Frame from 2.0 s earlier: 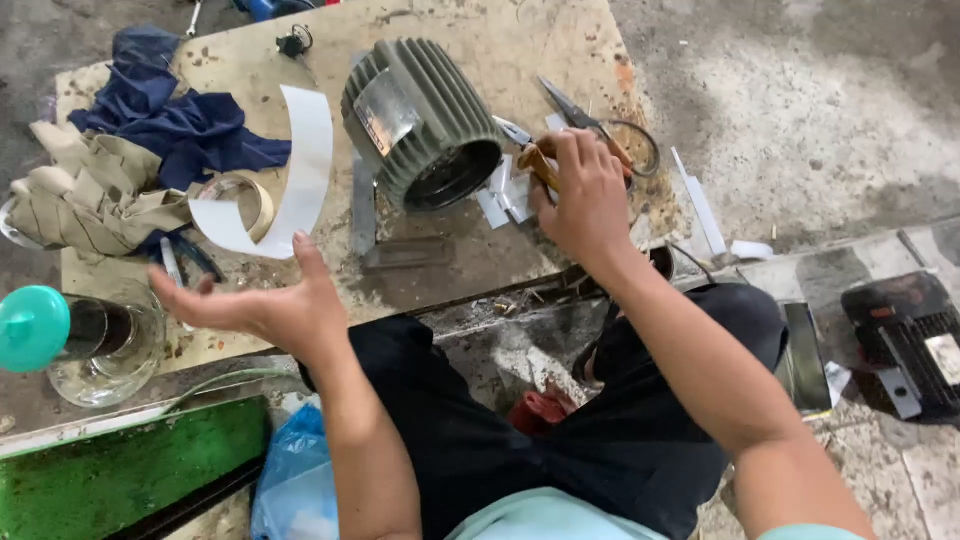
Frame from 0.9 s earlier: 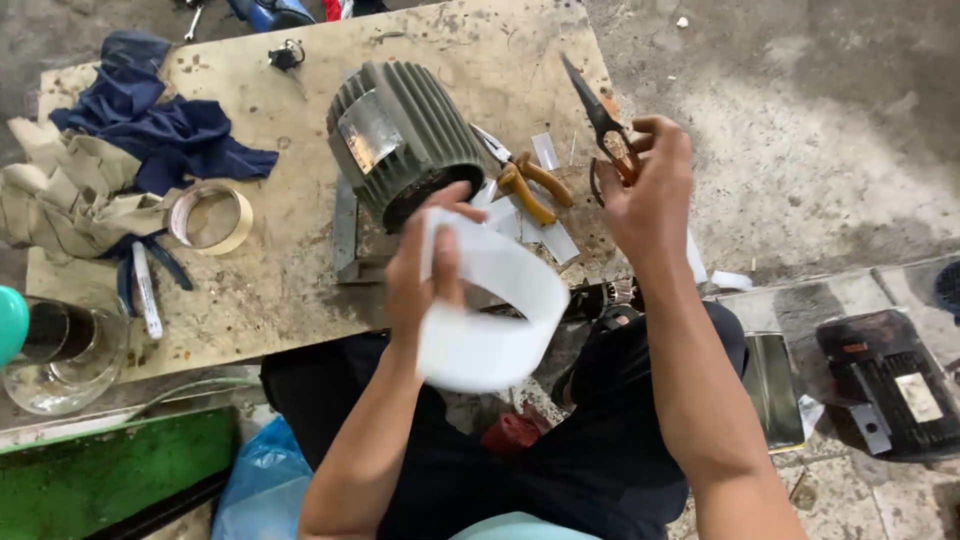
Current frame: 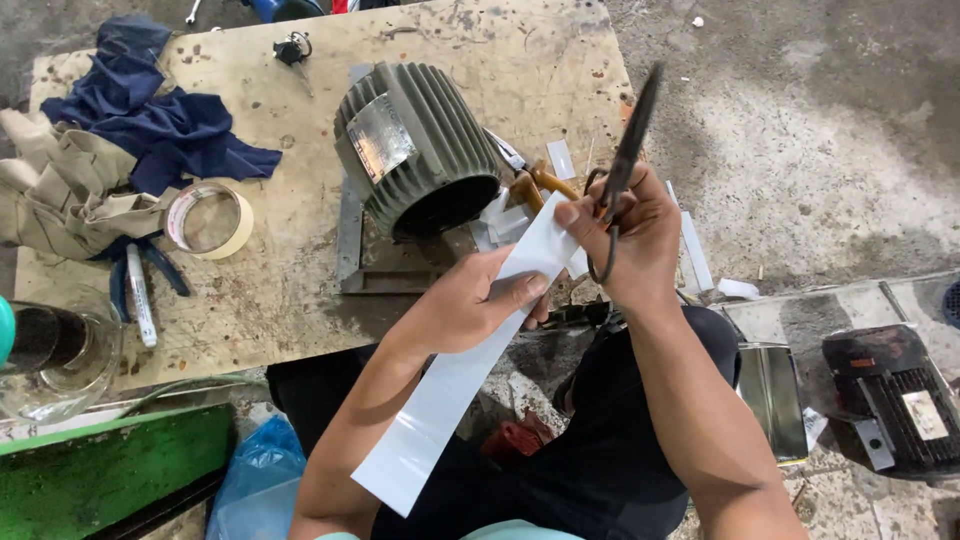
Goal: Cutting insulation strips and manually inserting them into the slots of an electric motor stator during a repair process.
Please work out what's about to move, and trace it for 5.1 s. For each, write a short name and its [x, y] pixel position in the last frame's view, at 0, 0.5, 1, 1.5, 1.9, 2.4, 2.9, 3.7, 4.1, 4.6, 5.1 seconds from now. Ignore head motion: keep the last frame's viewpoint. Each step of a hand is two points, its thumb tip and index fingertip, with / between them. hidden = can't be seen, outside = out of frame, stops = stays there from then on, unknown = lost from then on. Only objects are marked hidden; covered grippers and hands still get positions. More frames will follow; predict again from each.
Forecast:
long white insulation strip: [462, 354] [468, 341] [516, 366] [404, 372] [420, 334] [305, 339] [310, 345] [383, 348] [392, 353] [391, 346] [392, 344]
large dark metal scissors: [621, 174] [590, 186] [642, 218] [568, 268] [539, 266] [520, 330] [519, 335] [518, 327] stops
left hand: [542, 281]/[558, 297] [524, 280]/[544, 291] [499, 302]/[530, 259] [502, 287]/[519, 274] [460, 243]/[475, 252] [437, 273]/[451, 267] [462, 270]/[466, 263] [470, 265]/[471, 250] [466, 270]/[471, 256] [470, 280]/[469, 255] [468, 279]/[466, 259]
right hand: [553, 207]/[590, 194] [531, 206]/[568, 188] [565, 224]/[615, 221] [523, 278]/[552, 266] [513, 314]/[523, 295] [509, 365]/[512, 342] [511, 354]/[504, 361] [514, 346]/[503, 354] stops

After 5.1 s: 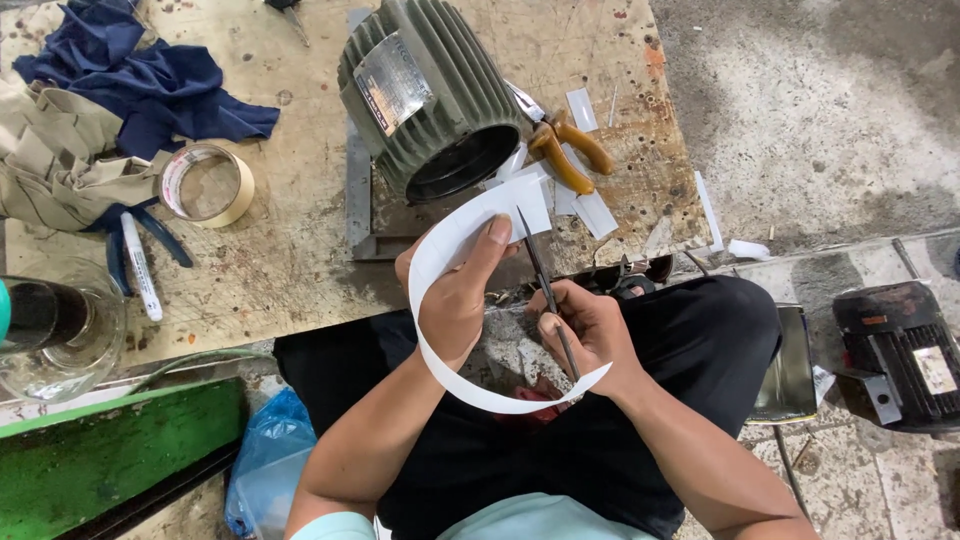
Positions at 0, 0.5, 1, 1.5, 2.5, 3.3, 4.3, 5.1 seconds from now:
long white insulation strip: [417, 307] [413, 312] [444, 317] [455, 320] [508, 283] [410, 221] [422, 296] [431, 291]
large dark metal scissors: [545, 288] [547, 291] [561, 286] [570, 278] [659, 234] [670, 218] [560, 283] [559, 281]
left hand: [497, 235]/[493, 215] [503, 232]/[496, 211] [525, 243]/[528, 225] [537, 241]/[543, 224] [616, 206]/[583, 188] [557, 214]/[568, 235] [519, 223]/[519, 210] [525, 221]/[519, 207]
right hand: [543, 313]/[530, 315] [540, 317]/[530, 314] [558, 314]/[544, 315] [560, 303]/[547, 305] [658, 250]/[631, 266] [605, 236]/[629, 223] [557, 312]/[545, 308] [557, 311]/[544, 311]

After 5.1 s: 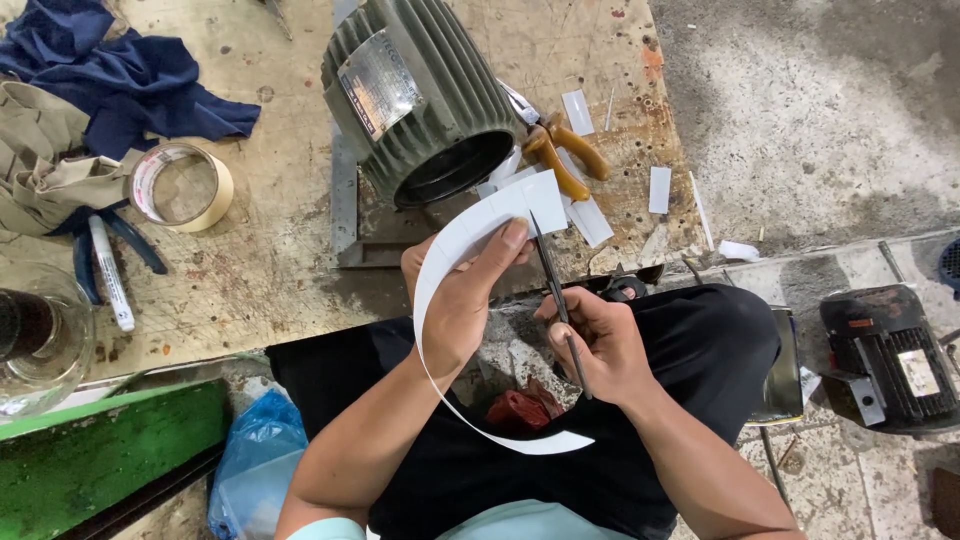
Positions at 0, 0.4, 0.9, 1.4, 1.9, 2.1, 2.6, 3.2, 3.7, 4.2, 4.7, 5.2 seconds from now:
long white insulation strip: [422, 307] [422, 312] [424, 312] [434, 320] [468, 329] [487, 316] [471, 321] [370, 300] [396, 294] [382, 304] [386, 304] [392, 308]
left hand: [522, 235]/[515, 219] [523, 240]/[523, 229] [537, 241]/[532, 234] [545, 245]/[541, 243] [533, 257]/[540, 249] [550, 256]/[536, 233] [545, 245]/[541, 239] [483, 224]/[504, 226] [507, 227]/[514, 211] [509, 235]/[513, 218] [516, 235]/[517, 220] [536, 242]/[540, 233]
right hand: [552, 324]/[539, 323] [552, 325]/[538, 322] [550, 322]/[537, 316] [554, 320]/[540, 312] [559, 308]/[539, 306] [553, 305]/[537, 305] [549, 301]/[536, 304] [550, 322]/[539, 321] stops

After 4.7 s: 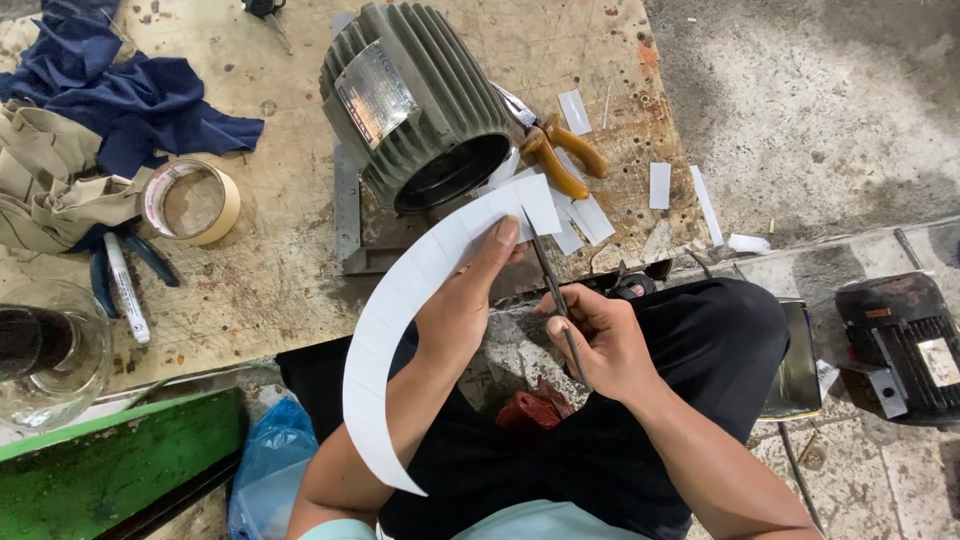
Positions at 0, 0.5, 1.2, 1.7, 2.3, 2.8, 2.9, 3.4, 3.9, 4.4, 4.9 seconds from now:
long white insulation strip: [389, 307] [395, 312] [403, 306] [368, 288] [396, 308] [420, 302] [412, 306] [416, 298] [421, 304] [426, 315] [408, 306]
left hand: [513, 235]/[515, 220] [533, 242]/[539, 232] [537, 253]/[545, 249] [470, 231]/[491, 227] [488, 243]/[506, 236] [509, 228]/[511, 224] [516, 233]/[517, 229] [506, 232]/[508, 228] [519, 234]/[524, 236] [540, 246]/[539, 248] [519, 237]/[537, 246]

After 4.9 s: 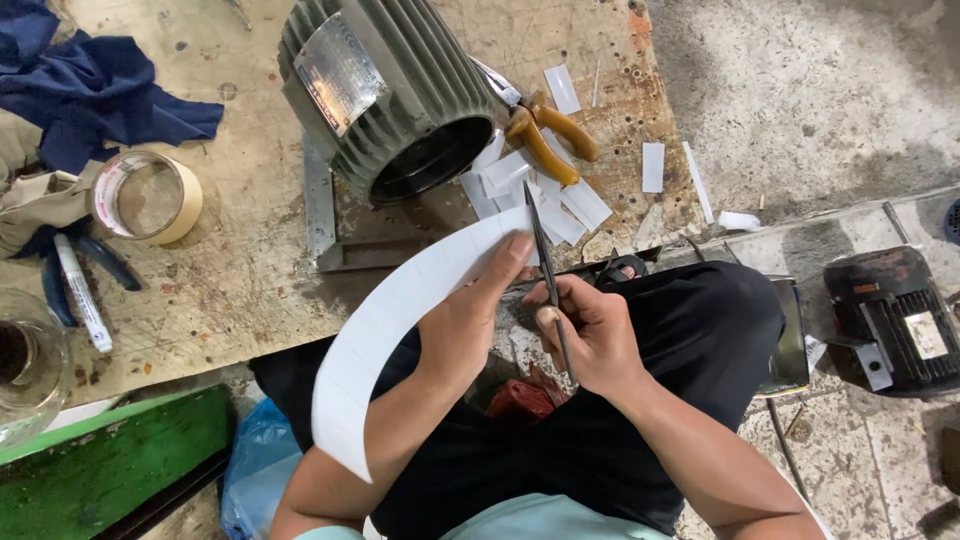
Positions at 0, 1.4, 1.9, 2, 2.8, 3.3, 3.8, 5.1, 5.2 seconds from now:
long white insulation strip: [387, 310] [383, 283] [385, 290] [385, 291] [386, 294] [406, 282] [415, 268] [391, 253] [376, 258]
large dark metal scissors: [547, 278] [540, 294] [541, 293] [541, 292] [544, 288] [553, 283] [549, 271] [536, 294] [535, 294]
left hand: [505, 233]/[525, 240] [496, 242]/[506, 215] [491, 235]/[499, 213] [491, 239]/[501, 214] [506, 236]/[525, 222] [508, 264]/[524, 238] [520, 269]/[528, 250] [468, 259]/[471, 215] [464, 259]/[465, 216]

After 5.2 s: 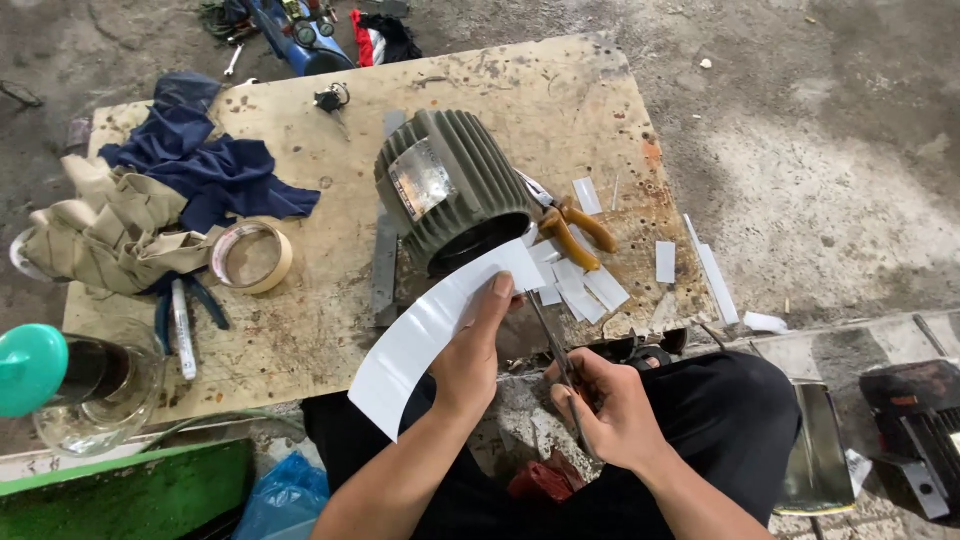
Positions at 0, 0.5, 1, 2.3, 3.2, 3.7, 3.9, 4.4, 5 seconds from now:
long white insulation strip: [425, 320] [434, 319] [444, 326] [452, 325] [462, 324] [470, 327] [467, 328] [445, 310] [466, 314]
large dark metal scissors: [559, 360] [559, 352] [563, 352] [566, 351] [573, 349] [580, 340] [579, 338] [560, 357] [568, 356]
left hand: [498, 328]/[503, 289] [488, 332]/[510, 292] [532, 302]/[536, 292] [536, 303]/[536, 285] [555, 319]/[554, 293] [556, 309]/[557, 286] [533, 292]/[549, 284] [501, 292]/[516, 295] [520, 310]/[528, 304]
right hand: [552, 382]/[551, 390] [557, 384]/[548, 388] [562, 376]/[551, 391] [562, 374]/[549, 385] [566, 372]/[553, 373] [573, 366]/[556, 372] [571, 365]/[555, 369] [556, 384]/[546, 381] [565, 380]/[547, 386]

